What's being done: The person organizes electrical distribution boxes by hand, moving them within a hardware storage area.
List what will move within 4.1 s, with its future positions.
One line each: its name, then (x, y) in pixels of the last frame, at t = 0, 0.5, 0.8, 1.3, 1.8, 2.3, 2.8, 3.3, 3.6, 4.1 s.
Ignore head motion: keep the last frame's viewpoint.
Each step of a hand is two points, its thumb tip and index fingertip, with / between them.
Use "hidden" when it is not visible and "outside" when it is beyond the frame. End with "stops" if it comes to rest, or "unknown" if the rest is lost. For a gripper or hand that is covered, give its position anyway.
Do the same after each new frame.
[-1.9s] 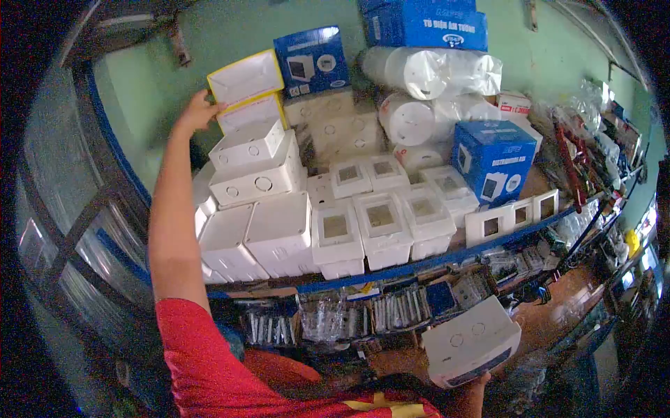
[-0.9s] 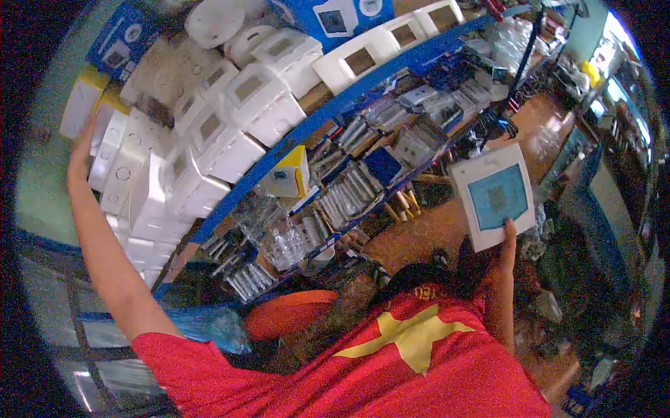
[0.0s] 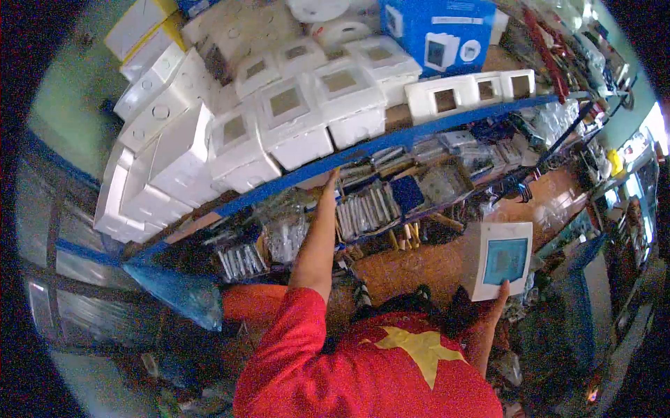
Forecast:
white distribution box with blue window: (499, 261) (460, 243) (423, 239) (404, 221) (429, 227) (421, 246) (407, 236) (432, 256) (479, 291) (411, 317)
clear plastic bag: (286, 228) (286, 228) (286, 234) (327, 244) (355, 235) (327, 224) (321, 202) (375, 198) (449, 221) (437, 235)
dark red cloth: (462, 311) (442, 302) hidden hidden hidden hidden hidden hidden hidden hidden
left hand: (337, 169)/(335, 178) (273, 198)/(267, 193) (271, 220)/(269, 216) (308, 266)/(310, 254) (344, 257)/(347, 249) (357, 245)/(356, 241) (383, 228)/(369, 205) (391, 210)/(391, 198) (419, 214)/(419, 196) (373, 246)/(397, 252)
right hand: (509, 281)/(492, 267) (482, 260)/(463, 253) (448, 255)/(427, 252) (436, 247)/(422, 237) (453, 253)/(454, 235) (433, 269)/(453, 243) (415, 262)/(427, 243) (457, 271)/(454, 250) (515, 282)/(493, 250) (434, 285)/(422, 276)

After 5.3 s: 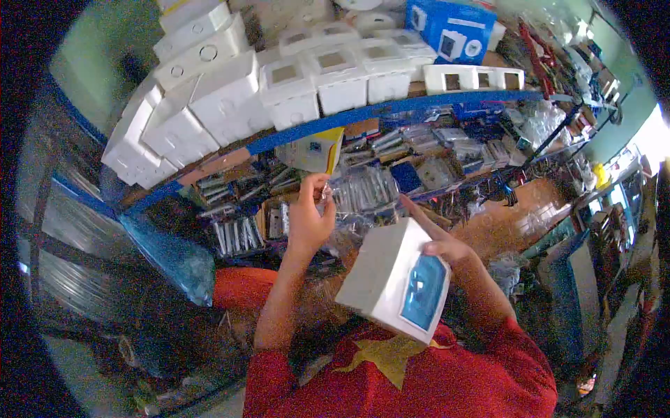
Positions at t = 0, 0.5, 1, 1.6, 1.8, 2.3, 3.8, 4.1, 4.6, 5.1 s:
white distribution box with blue window: (398, 280) (407, 265) (407, 241) (402, 233) (408, 235) (408, 278) (428, 255) (425, 270) (438, 250) (426, 247)
clear plastic bag: (361, 207) (363, 173) (376, 165) (397, 160) (427, 156) (421, 209) (441, 190) (434, 212) (420, 199) (402, 192)
left hand: (328, 196)/(325, 176) (382, 202)/(380, 194) (379, 224)/(385, 215) (350, 227)/(347, 226) (372, 230)/(354, 208) (398, 193)/(384, 167) (414, 204)/(393, 170) (422, 198)/(401, 180) (412, 218)/(404, 212) (395, 233)/(393, 227)
right hand: (426, 243)/(405, 200) (419, 233)/(398, 214) (426, 210)/(410, 216) (435, 214)/(417, 213) (443, 213)/(422, 214) (425, 260)/(419, 241) (458, 234)/(440, 227) (449, 252)/(437, 235) (472, 232)/(453, 226) (452, 231)/(441, 225)

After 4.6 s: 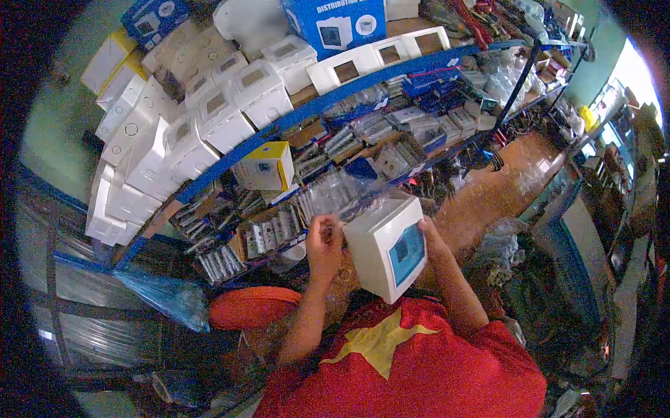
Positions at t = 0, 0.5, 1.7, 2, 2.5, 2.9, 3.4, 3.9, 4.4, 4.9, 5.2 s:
white distribution box with blue window: (387, 247) (371, 247) (371, 245) (367, 244) (367, 222) (361, 217) (354, 237) (352, 243) (375, 243) (379, 232) (374, 243)
clear plastic bag: (351, 201) (325, 200) (326, 204) (330, 205) (343, 188) (333, 184) (328, 178) (322, 191) (371, 179) (362, 188) (336, 224)
left hand: (340, 224)/(333, 218) (320, 244)/(316, 238) (324, 250)/(324, 242) (338, 253)/(330, 250) (356, 238)/(347, 230) (364, 246)/(367, 240) (329, 238)/(300, 229) (325, 242)/(327, 231) (358, 271)/(324, 223) (372, 288)/(327, 234) (301, 266)/(281, 200)
right hand: (419, 222)/(403, 217) (394, 226)/(386, 219) (392, 231)/(398, 226) (386, 235)/(394, 226) (374, 245)/(396, 206) (377, 240)/(397, 215) (380, 240)/(395, 225) (400, 253)/(386, 225) (393, 273)/(382, 246) (403, 259)/(393, 234) (408, 259)/(396, 224)

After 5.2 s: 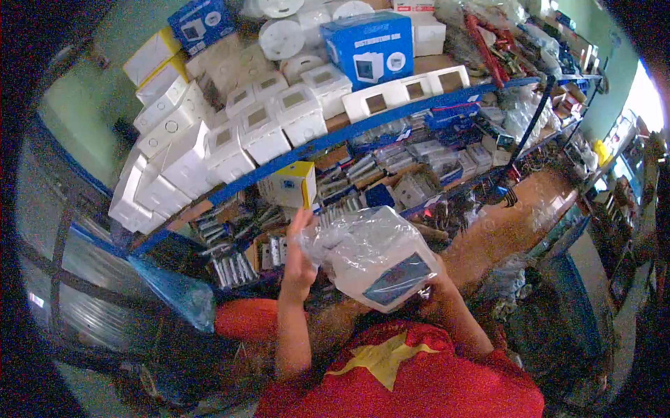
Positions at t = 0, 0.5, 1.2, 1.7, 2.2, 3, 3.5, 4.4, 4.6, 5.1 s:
white distribution box with blue window: (387, 263) (394, 264) (415, 269) (423, 258) (422, 253) (402, 264) (402, 230) (402, 259) (399, 260) (385, 260)
clear plastic bag: (356, 240) (364, 236) (369, 240) (368, 233) (364, 237) (350, 246) (349, 192) (397, 273) (398, 269) (368, 266)
left hand: (325, 269)/(310, 212) (325, 213)/(327, 205) (325, 194)/(338, 198) (329, 226)/(328, 222) (311, 254)/(315, 243) (321, 202)/(323, 202) (335, 283)/(333, 253) (403, 306)/(390, 274) (390, 310)/(379, 280) (380, 275)/(365, 247)
right hand: (418, 279)/(409, 248) (438, 254)/(410, 249) (458, 251)/(431, 248) (465, 245)/(440, 241) (466, 239)/(440, 235) (445, 241)/(422, 237) (457, 222)/(426, 214) (413, 273)/(416, 271) (408, 254)/(411, 255) (370, 265)/(370, 268)

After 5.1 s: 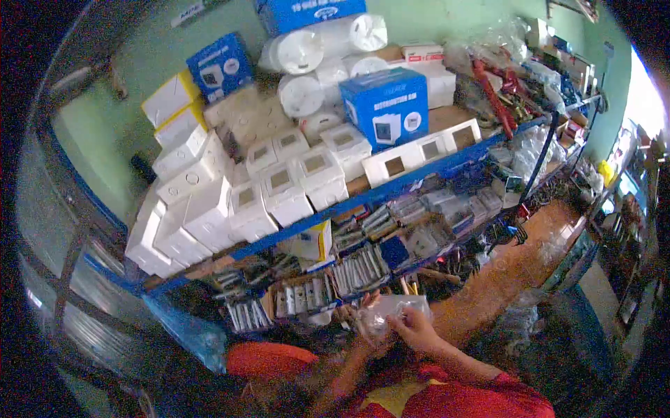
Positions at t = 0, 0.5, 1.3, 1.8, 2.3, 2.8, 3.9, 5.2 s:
white distribution box with blue window: (402, 315) (407, 330) (390, 339) (375, 347) (355, 353) (343, 355) (321, 379) (317, 384)
clear plastic bag: (385, 320) (397, 336) (376, 337) (357, 346) (336, 356) (324, 359) (303, 382) (302, 390)
blue distribution box carton: (385, 107) (385, 107) (385, 107) (385, 107) (383, 104) (406, 90) (435, 94) (395, 106)
dark red cloth: hidden hidden hidden (469, 165) (406, 163) (419, 159) (465, 166) (325, 264)
left hand: (397, 328)/(383, 301) (402, 347)/(409, 317) (393, 344)/(392, 327) (354, 338)/(345, 330) (331, 351)/(326, 350) (314, 354)/(311, 354) (302, 380)/(297, 372) (298, 389)/(291, 383)
right hand: (388, 321)/(388, 323) (394, 350)/(386, 347) (427, 319)/(415, 311) (412, 112)/(438, 52) (360, 113)/(413, 61) (377, 102)/(428, 54) (428, 118)/(456, 66) (318, 249)/(324, 224)

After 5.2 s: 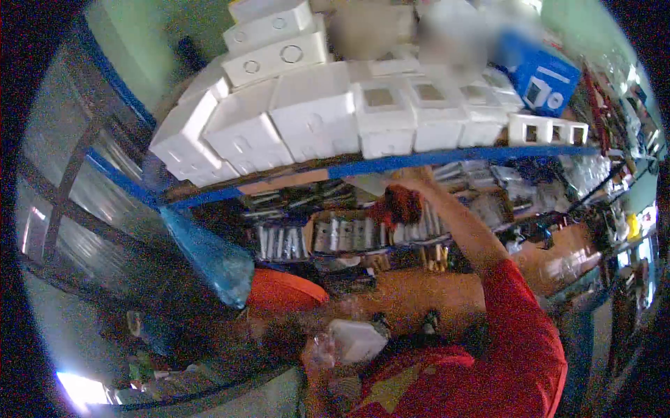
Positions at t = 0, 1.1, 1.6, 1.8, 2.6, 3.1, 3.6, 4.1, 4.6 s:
white distribution box with blue window: (356, 342) (318, 341) (351, 269) (408, 320) (419, 327) (422, 333) (406, 301) (407, 298) (428, 298)
clear plastic bag: (337, 346) (291, 349) (298, 308) (391, 351) (417, 356) (417, 367) (409, 326) (410, 311) (439, 307)
yellow and white cardboard carton: (375, 183) (379, 214) (379, 274) (391, 251) (403, 248) (408, 254) (381, 294) (380, 294) (391, 289)
dark red cloth: (399, 206) (429, 235) (447, 286) (456, 290) (459, 302) (453, 310) (447, 319) (448, 316) (460, 323)
left hand: (333, 344)/(325, 336) (279, 347)/(273, 347) (303, 292)/(288, 253) (397, 353)/(402, 343) (406, 370)/(419, 387) (417, 404)/(407, 406) (407, 326)/(412, 310) (393, 320)/(405, 299) (432, 315)/(436, 297)
right hand: (397, 187)/(410, 162) (420, 220)/(422, 186) (435, 265)/(432, 230) (444, 274)/(455, 222) (451, 275)/(465, 240) (443, 294)/(465, 253) (429, 307)/(445, 260) (430, 306)/(445, 257) (437, 312)/(457, 255)

